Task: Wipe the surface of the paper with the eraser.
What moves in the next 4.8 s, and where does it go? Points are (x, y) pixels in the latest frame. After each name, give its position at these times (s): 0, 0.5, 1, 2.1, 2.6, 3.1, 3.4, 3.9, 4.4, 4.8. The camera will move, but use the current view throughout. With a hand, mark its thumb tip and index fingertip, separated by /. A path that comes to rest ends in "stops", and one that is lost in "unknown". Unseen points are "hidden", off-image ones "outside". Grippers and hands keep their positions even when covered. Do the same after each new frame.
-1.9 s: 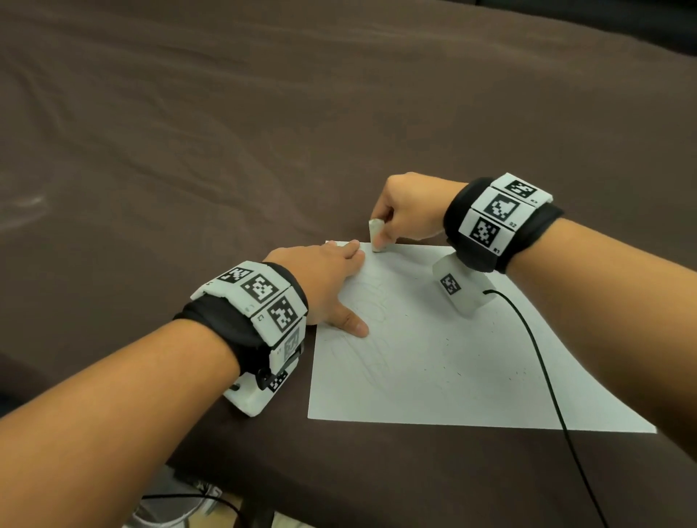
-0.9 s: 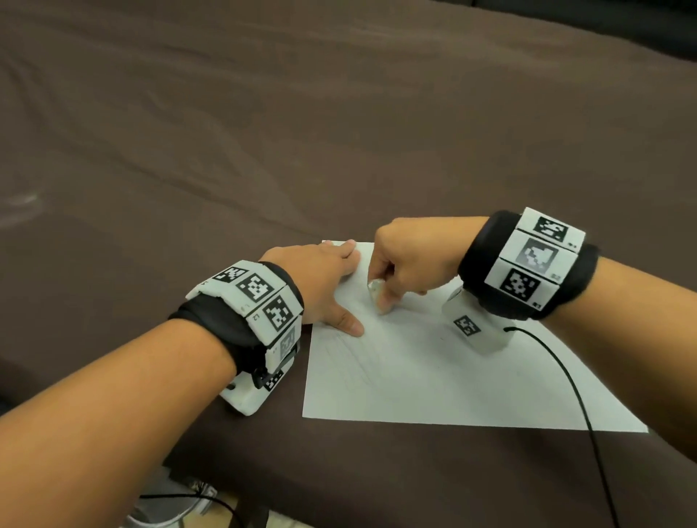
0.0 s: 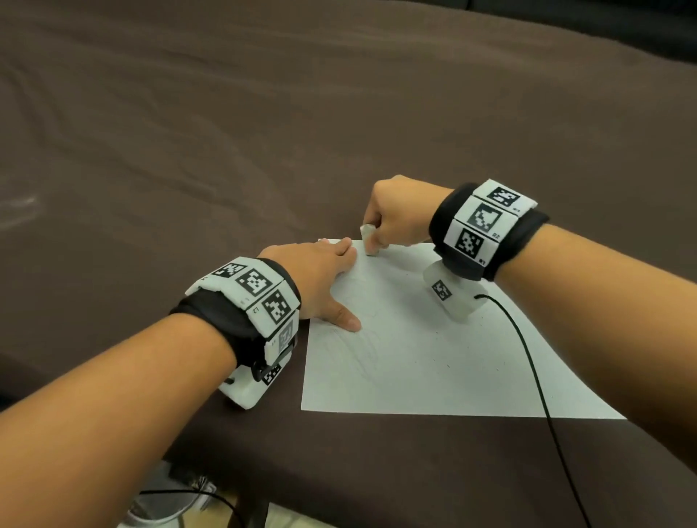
small white eraser: (368, 236) (369, 227) (373, 306) (375, 352) (372, 373) (381, 367) (390, 302) (391, 330) (370, 246) (332, 257)
left hand: (362, 325)/(357, 248) (361, 326)/(357, 248) (360, 325)/(357, 249) (361, 328)/(356, 248) (362, 328)/(357, 247) (362, 327)/(357, 247) (361, 327)/(356, 246) (364, 328)/(348, 254) (351, 316)/(327, 251) (351, 313)/(319, 231)
right hand: (374, 245)/(374, 253) (371, 237)/(373, 246) (374, 315)/(382, 318) (375, 352)/(381, 357) (370, 371)/(383, 374) (379, 370)/(406, 367) (390, 323)/(407, 318) (391, 347)/(412, 338) (370, 255)/(378, 256) (333, 267)/(343, 269)

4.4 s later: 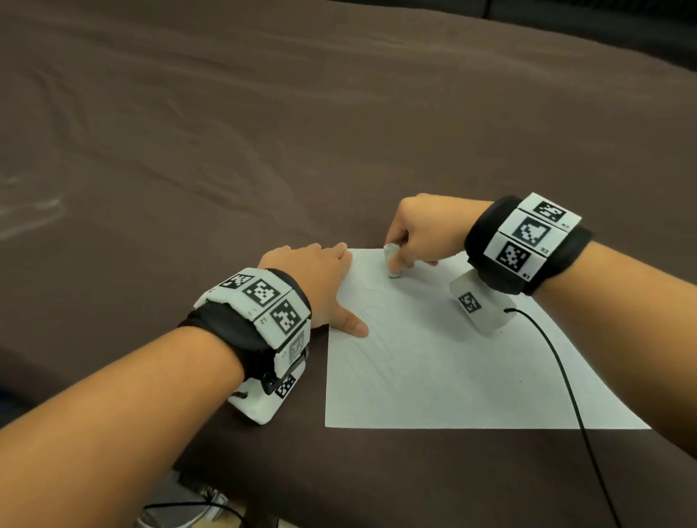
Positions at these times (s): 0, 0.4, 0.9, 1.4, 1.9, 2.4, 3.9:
small white eraser: (391, 258) (352, 269) (346, 262) (352, 246) (344, 262) (354, 269) (345, 280)
left hand: (371, 331)/(346, 261) (371, 327)/(339, 241) stops
right hand: (391, 268)/(399, 268) (354, 278)/(363, 281) (351, 266)/(362, 276) (352, 255)/(368, 262) (344, 259)/(369, 267) (355, 263)/(359, 264) (350, 274)/(348, 279)

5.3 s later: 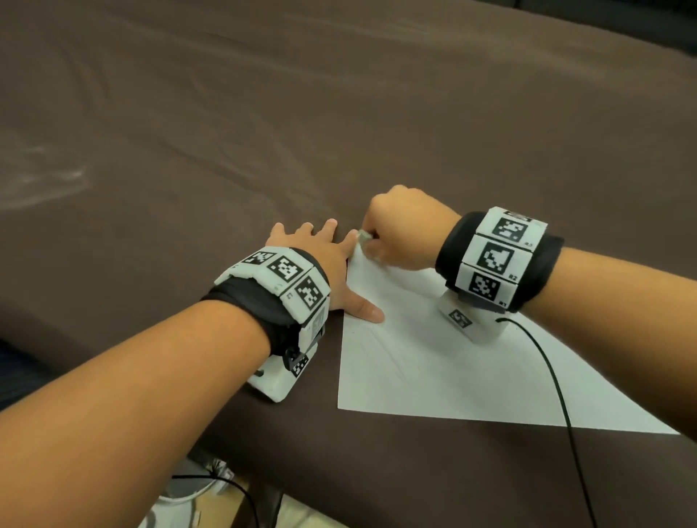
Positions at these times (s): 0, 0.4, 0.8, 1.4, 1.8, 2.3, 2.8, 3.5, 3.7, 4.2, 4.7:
small white eraser: (364, 238) (350, 256) (359, 241) (363, 252) (375, 243) (396, 225) (400, 232) (369, 270) (388, 233) (369, 262) (379, 232)
right hand: (363, 234)/(389, 246) (356, 247)/(377, 257) (354, 237)/(374, 247) (363, 255)/(379, 264) (374, 251)/(393, 256) (398, 227)/(408, 240) (397, 237)/(414, 250) (374, 273)/(400, 281) (387, 233)/(404, 246) (373, 255)/(399, 264) (381, 230)/(393, 241)

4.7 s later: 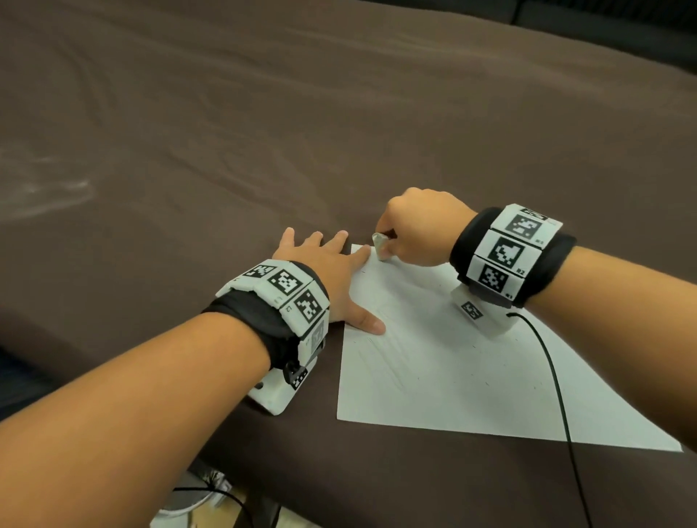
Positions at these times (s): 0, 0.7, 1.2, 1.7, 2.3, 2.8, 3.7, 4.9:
small white eraser: (379, 243) (383, 249) (375, 253) (379, 241) (408, 265) (405, 253) (384, 251) (368, 308)
left hand: (388, 325)/(369, 239) (387, 325)/(368, 242) (387, 325)/(368, 240) (387, 325)/(368, 241) (387, 326)/(368, 240) (387, 326)/(368, 241) (389, 326)/(367, 242) (381, 349)/(376, 274)
right hand: (381, 241)/(393, 252) (388, 254)/(388, 258) (378, 257)/(374, 262) (382, 249)/(379, 253) (405, 274)/(404, 274) (402, 262)/(402, 264) (387, 258)/(388, 260) (371, 308)/(387, 309)

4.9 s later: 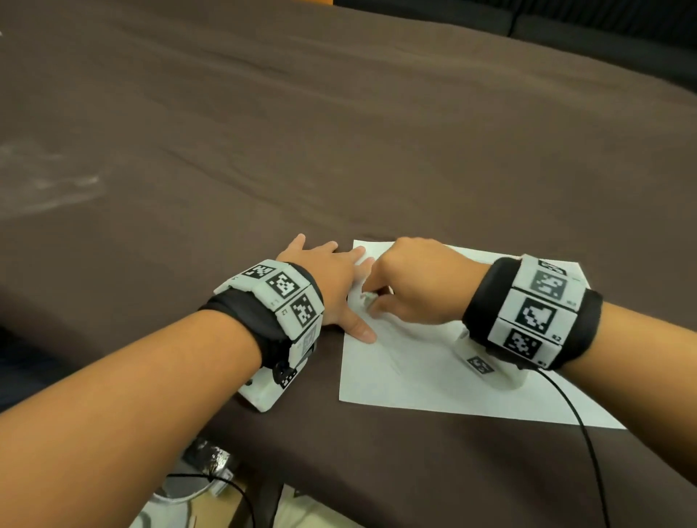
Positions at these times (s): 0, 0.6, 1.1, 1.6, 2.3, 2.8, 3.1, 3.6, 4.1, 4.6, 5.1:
small white eraser: (368, 300) (369, 289) (382, 264) (385, 289) (396, 253) (387, 258) (384, 310) (396, 302) (397, 298) (406, 280) (407, 263)
left hand: (380, 339)/(375, 270) (381, 342)/(377, 270) (379, 340)/(374, 259) stops
right hand: (371, 300)/(386, 302) (368, 299)/(377, 301) (380, 275)/(386, 277) (384, 301)/(390, 300) (396, 261)/(400, 266) (385, 275)/(389, 273) (383, 316)/(392, 319) (395, 308)/(399, 311) (398, 306)/(398, 307) (404, 288)/(407, 291) (404, 270)/(409, 279)

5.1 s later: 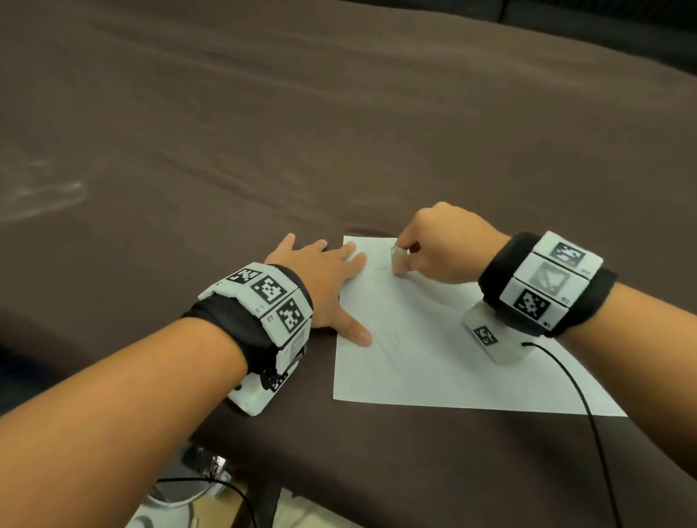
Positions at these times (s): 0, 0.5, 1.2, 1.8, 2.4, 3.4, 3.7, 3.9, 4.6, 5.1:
small white eraser: (397, 257) (399, 273) (364, 288) (349, 330) (361, 342) (374, 366) (360, 300) (384, 356) (378, 303) (371, 305)
left hand: (375, 338)/(366, 251) (362, 352)/(364, 259) (355, 363)/(356, 268) (357, 366)/(363, 272) (356, 365)/(359, 267) stops
right hand: (396, 264)/(400, 273) (394, 288)/(406, 288) (362, 296)/(390, 296) (347, 327)/(369, 326) (359, 350)/(391, 344) (368, 374)/(399, 363) (357, 309)/(383, 308) (379, 356)/(394, 361) (376, 325)/(404, 317) (370, 322)/(392, 319)

